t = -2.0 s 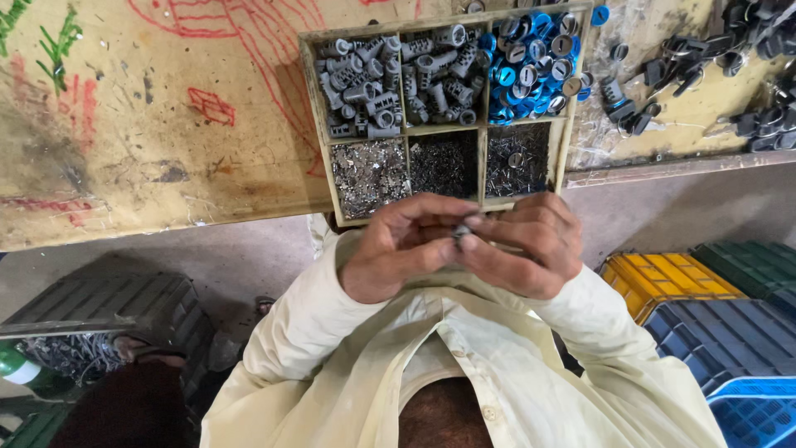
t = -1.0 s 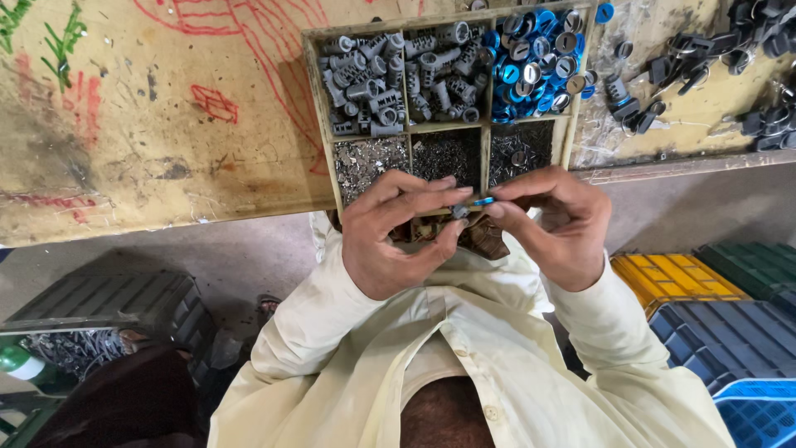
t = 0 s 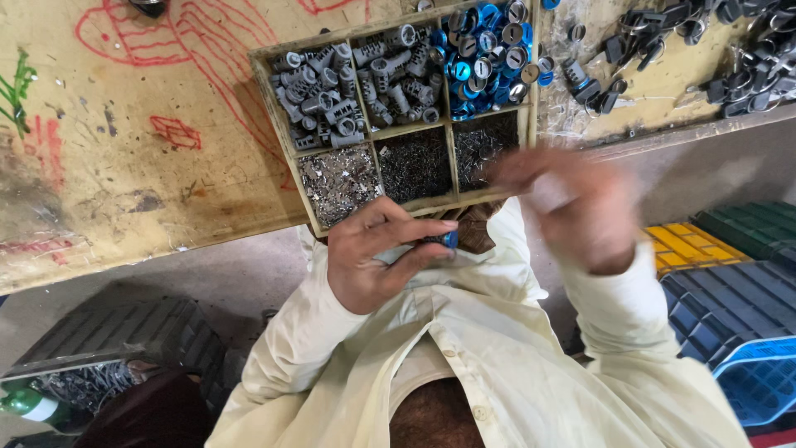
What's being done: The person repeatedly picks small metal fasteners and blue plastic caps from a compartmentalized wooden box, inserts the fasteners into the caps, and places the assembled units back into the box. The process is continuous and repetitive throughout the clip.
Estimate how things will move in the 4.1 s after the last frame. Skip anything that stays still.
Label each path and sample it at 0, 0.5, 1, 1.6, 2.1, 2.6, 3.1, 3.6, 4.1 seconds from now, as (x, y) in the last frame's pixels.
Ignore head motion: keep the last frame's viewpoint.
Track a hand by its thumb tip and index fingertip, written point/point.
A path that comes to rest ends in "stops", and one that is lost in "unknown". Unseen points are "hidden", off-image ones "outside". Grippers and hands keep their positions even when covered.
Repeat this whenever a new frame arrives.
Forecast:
black keys on ring with lock cylinder: (592, 92) (542, 140) (391, 226) hidden hidden hidden hidden hidden hidden
small metal piece: hidden hidden hidden hidden (349, 205) (375, 211) (413, 208) (425, 209) (426, 214)
left hand: (441, 260)/(444, 224) (434, 243)/(445, 220) (402, 249)/(413, 231) (357, 211)/(349, 200) (346, 219)/(339, 216) (363, 216)/(356, 207) (397, 219)/(406, 203) (404, 225)/(412, 211) (409, 223)/(417, 207)
right hand: (513, 179)/(510, 170) (578, 196)/(602, 175) (428, 253)/(425, 233) (403, 197)/(401, 182) (415, 202)/(408, 190) (424, 208)/(430, 193) (447, 202)/(442, 203) (447, 205)/(443, 208) (443, 208)/(443, 211)

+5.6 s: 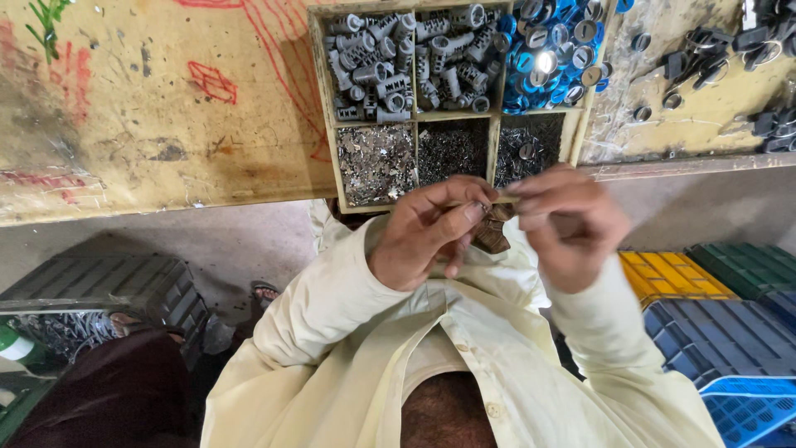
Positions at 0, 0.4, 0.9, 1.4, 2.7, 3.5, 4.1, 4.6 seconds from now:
gray lock cylinder: hidden hidden hidden hidden (456, 216) (434, 201) (455, 240) (466, 215)
small metal piece: (480, 205) (477, 193) (473, 189) (438, 198) (436, 211) hidden hidden hidden
left hand: (474, 213)/(490, 206) (462, 192)/(480, 194) (458, 194)/(480, 190) (435, 214)/(439, 200) (428, 225)/(419, 211) (435, 220)/(408, 204) (441, 254)/(459, 233) (458, 237)/(470, 206)
right hand: (525, 201)/(541, 196) (487, 196)/(505, 193) (481, 196)/(503, 193) (451, 204)/(457, 191) (468, 215)/(468, 197) (462, 206)/(453, 202) (466, 238)/(488, 244) (574, 115)/(579, 113)

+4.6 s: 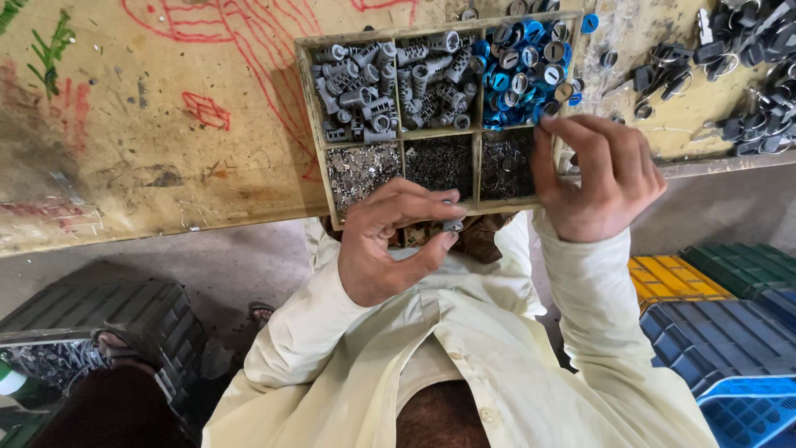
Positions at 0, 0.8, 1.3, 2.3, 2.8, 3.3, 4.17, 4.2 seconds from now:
gray lock cylinder: (451, 223) (450, 231) (448, 235) (404, 247) hidden hidden hidden hidden
blue cap: (539, 119) (460, 230) (458, 237) (418, 247) hidden hidden hidden hidden
black keys on ring: (653, 75) (653, 75) (664, 59) (427, 249) hidden hidden hidden hidden
small metal piece: hidden hidden hidden hidden hidden (390, 203) (429, 204) (430, 204)
left hand: (445, 244)/(455, 213) (452, 243)/(458, 214) (449, 253)/(457, 221) (414, 259)/(417, 230) (376, 203)/(366, 195) (371, 207)/(375, 199) (416, 214)/(427, 197) (417, 215)/(427, 198)
right hand: (548, 124)/(552, 121) (478, 234)/(473, 226) (650, 98)/(667, 66) (443, 257)/(434, 238) (429, 198)/(429, 178) (440, 199)/(444, 187) (457, 210)/(452, 199) (457, 209)/(452, 199)

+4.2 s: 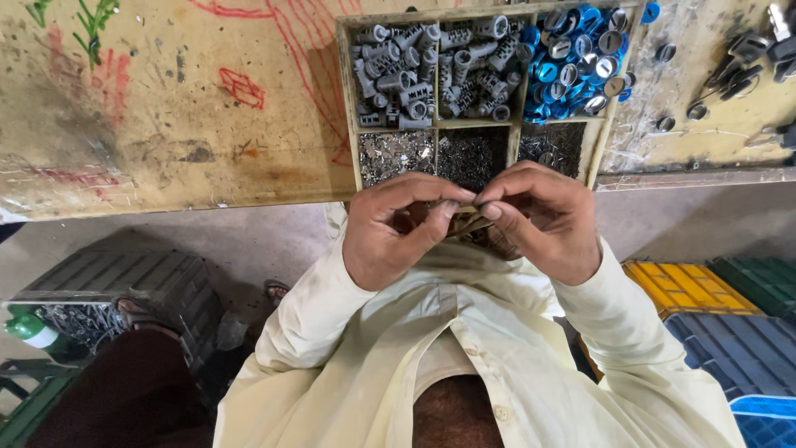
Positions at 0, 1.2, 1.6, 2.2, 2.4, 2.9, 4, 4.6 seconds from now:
small metal piece: (465, 203) (467, 208) (464, 207) (463, 204) (468, 199) (475, 198) (471, 205) (437, 200)
left hand: (450, 213)/(463, 197) (453, 211)/(463, 196) (454, 217)/(459, 194) (458, 215)/(464, 202) (462, 210)/(463, 197) (469, 209)/(472, 195) (462, 218)/(465, 205) (433, 209)/(436, 196)
right hand: (491, 210)/(488, 198) (487, 211)/(482, 206) (478, 215)/(485, 205) (545, 176)/(550, 168) (556, 171)/(563, 170) (552, 169)/(561, 168) (484, 207)/(508, 194) (481, 98)/(503, 79)

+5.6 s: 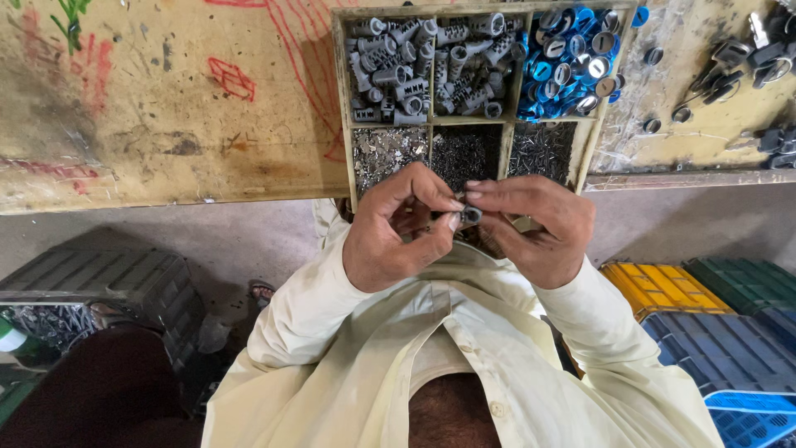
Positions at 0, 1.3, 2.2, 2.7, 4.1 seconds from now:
gray lock cylinder: (471, 215) (484, 199) (480, 203) (473, 210) (442, 211)
blue cap: hidden hidden (547, 168) (486, 200) (452, 212)
left hand: (452, 230)/(441, 215) (473, 229)/(470, 188) (475, 219)/(487, 189) (467, 222)/(484, 195) (450, 225)/(450, 195)
right hand: (479, 214)/(481, 195) (483, 200)/(498, 190) (548, 178)/(557, 168) (500, 212)/(509, 190) (729, 100)/(763, 82)

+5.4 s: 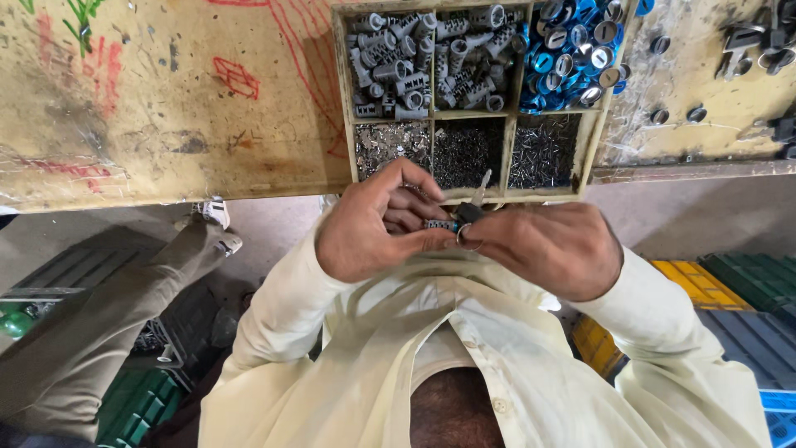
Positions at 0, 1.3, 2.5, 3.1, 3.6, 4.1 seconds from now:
gray lock cylinder: (438, 225) (619, 105) stops
blue cap: (453, 227) (627, 113) stops
black keys on ring: (470, 215) (647, 115) stops
left hand: (447, 241)/(432, 199) (403, 187)/(401, 167) (462, 207)/(471, 193) (458, 210)/(465, 193) (462, 212)/(467, 202) (472, 213)/(476, 202)
right hand: (474, 252)/(484, 231) (465, 178)/(471, 174) (494, 195)/(495, 184) (486, 210)/(489, 197) (530, 172)/(536, 169) (552, 167)/(559, 157)

